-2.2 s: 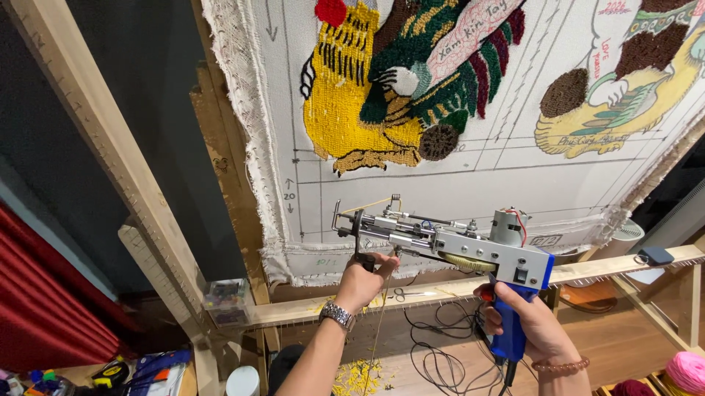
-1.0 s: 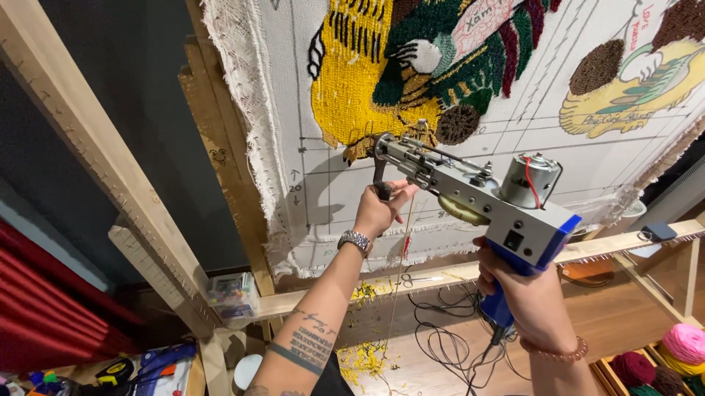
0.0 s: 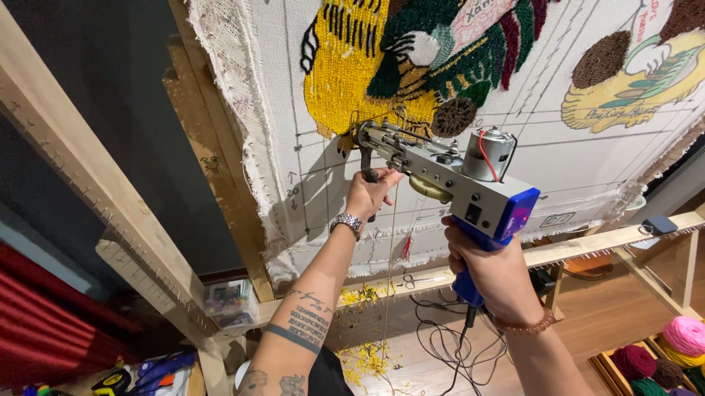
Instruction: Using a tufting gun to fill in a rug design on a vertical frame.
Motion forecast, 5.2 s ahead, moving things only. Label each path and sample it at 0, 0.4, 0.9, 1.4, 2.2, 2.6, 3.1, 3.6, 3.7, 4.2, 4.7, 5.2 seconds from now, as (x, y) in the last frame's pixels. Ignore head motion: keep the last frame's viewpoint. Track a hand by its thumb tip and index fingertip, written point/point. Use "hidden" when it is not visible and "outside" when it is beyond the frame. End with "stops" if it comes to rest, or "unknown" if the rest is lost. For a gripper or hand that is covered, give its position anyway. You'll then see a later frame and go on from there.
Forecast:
blue and silver tufting gun: (454, 185) (440, 177) (435, 170) (435, 163) (516, 195) (491, 211) (468, 203) (432, 190) (423, 189) (412, 181) (417, 176) (474, 198)
left hand: (399, 173)/(393, 173) (392, 164)/(384, 166) (390, 157)/(383, 164) (392, 150)/(379, 153) (432, 179)/(433, 183) (418, 198)/(421, 203) (409, 198)/(408, 201) (390, 181)/(377, 188) (383, 178)/(374, 187) (376, 172)/(368, 186) (377, 166)/(368, 178) (400, 188)/(403, 190)
right hand: (446, 233)/(443, 227) (428, 223)/(429, 213) (424, 216)/(424, 206) (427, 214)/(425, 200) (505, 250)/(495, 233) (491, 265)/(482, 248) (468, 256)/(461, 242) (430, 242)/(427, 231) (419, 239)/(419, 228) (395, 222)/(398, 217) (405, 223)/(403, 209) (471, 252)/(463, 235)

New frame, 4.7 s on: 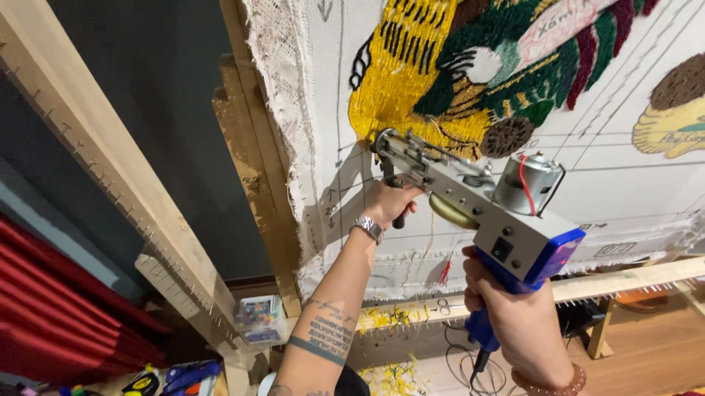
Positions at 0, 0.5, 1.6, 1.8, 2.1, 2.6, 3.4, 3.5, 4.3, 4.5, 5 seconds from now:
blue and silver tufting gun: (480, 209) (563, 247) (557, 243) (539, 238) (552, 247) (560, 251) (503, 221) (499, 219) (496, 215) (505, 215) (537, 229)
left hand: (427, 190)/(416, 203) (463, 224)/(464, 225) (472, 221)/(467, 228) (459, 210)/(440, 216) (463, 216)/(446, 222) (462, 217)/(456, 222) (444, 198)/(439, 205) (443, 198)/(435, 204) (436, 186)/(432, 194) (434, 188)/(436, 195) (454, 207)/(456, 210)
right hand: (475, 271)/(471, 253) (566, 320)/(552, 295) (565, 312)/(551, 292) (552, 311)/(546, 287) (557, 314)/(552, 294) (562, 317)/(555, 296) (504, 288)/(504, 272) (498, 286)/(499, 269) (483, 275)/(482, 256) (479, 277)/(474, 264) (515, 299)/(504, 282)

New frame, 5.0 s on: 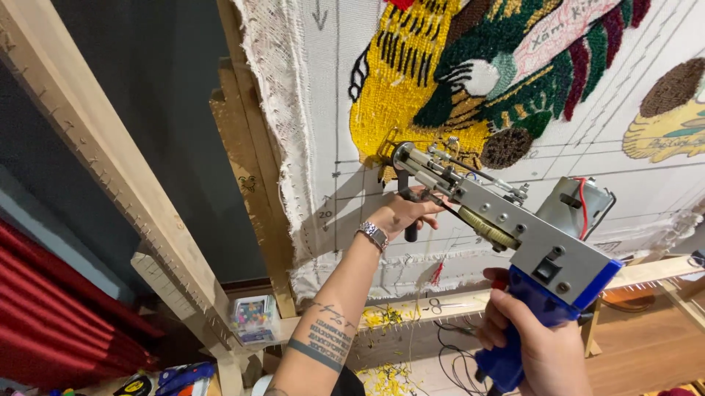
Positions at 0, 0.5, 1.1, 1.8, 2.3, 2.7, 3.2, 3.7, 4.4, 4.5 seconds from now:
blue and silver tufting gun: (518, 225) (569, 245) (532, 238) (521, 228) (483, 213) (477, 215) (475, 213) (477, 206) (564, 236) (575, 243)
left hand: (441, 206)/(444, 209) (477, 216)/(466, 218) (463, 218)/(463, 224) (456, 210)/(455, 217) (424, 191)/(418, 196) (426, 188)/(420, 193) (422, 187)/(410, 191) (424, 181)/(409, 193) (466, 205)/(467, 217) (473, 207)/(466, 218)
right hand: (496, 290)/(486, 275) (561, 325)/(542, 298) (534, 305)/(520, 287) (527, 301)/(519, 276) (480, 265)/(476, 257) (470, 262)/(469, 256) (468, 260)/(469, 256) (467, 254)/(472, 249) (558, 304)/(548, 291) (575, 311)/(560, 297)

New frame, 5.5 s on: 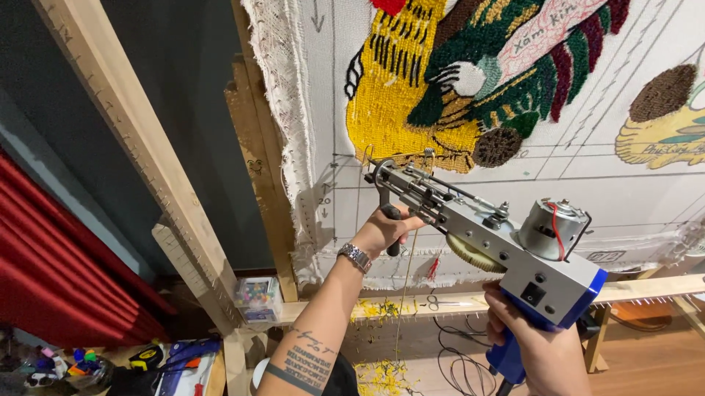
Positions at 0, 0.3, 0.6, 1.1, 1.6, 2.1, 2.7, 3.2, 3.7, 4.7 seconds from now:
blue and silver tufting gun: (504, 253) (500, 249) (497, 245) (484, 227) (451, 195) (441, 196) (445, 192) (497, 212) (491, 219) (489, 213)
left hand: (424, 222)/(403, 233) (428, 225)/(416, 231) (424, 220)/(403, 226) (413, 203)/(392, 207) (405, 182)/(390, 190) (400, 176)/(382, 187) (398, 173)/(382, 184) (421, 187)/(421, 197) (419, 197)/(423, 204) (420, 196)/(391, 201)
right hand: (491, 298)/(488, 290) (486, 295)/(482, 286) (482, 292)/(480, 282) (467, 270)/(467, 265) (442, 240)/(442, 233) (418, 227)/(428, 233) (426, 228)/(427, 220) (481, 261)/(471, 245) (480, 272)/(470, 254) (481, 264)/(469, 247)

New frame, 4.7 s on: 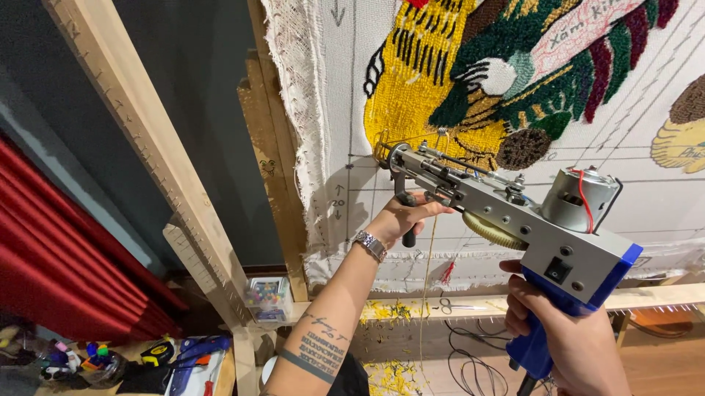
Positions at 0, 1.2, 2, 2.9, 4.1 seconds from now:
blue and silver tufting gun: (523, 228) (466, 197) (558, 211) (612, 268) (560, 319)
left hand: (443, 205)/(411, 209) (423, 172)/(419, 182) (449, 187)/(460, 191) (391, 143)/(380, 139) (466, 280)/(457, 289)
right hand: (516, 286)/(501, 265) (479, 239)/(493, 192) (548, 256)/(535, 240) (594, 316)/(583, 301) (561, 367)/(547, 351)

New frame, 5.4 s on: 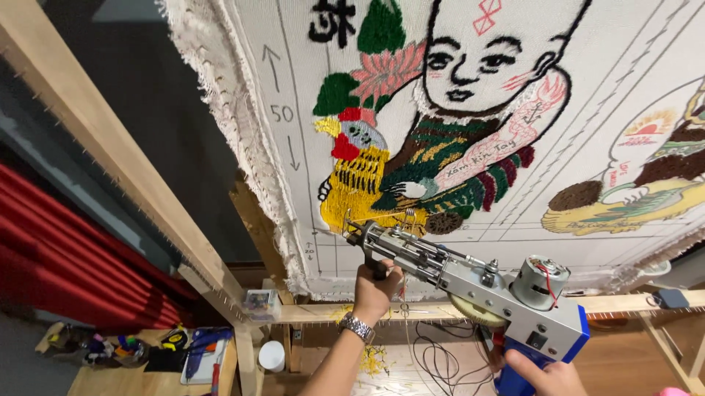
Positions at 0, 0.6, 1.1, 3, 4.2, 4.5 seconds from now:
blue and silver tufting gun: (501, 305) (498, 306) (449, 311) (373, 284) stops
left hand: (397, 269)/(395, 279) (397, 279)/(389, 275) (387, 270)/(377, 282) (341, 245)/(335, 249) (342, 249)/(336, 253) (345, 253)/(338, 252)
right hand: (514, 382)/(505, 342) (499, 343)/(498, 339) (448, 349)/(456, 344) (351, 312)/(358, 306) (359, 311)/(363, 301) (349, 309)/(354, 300)

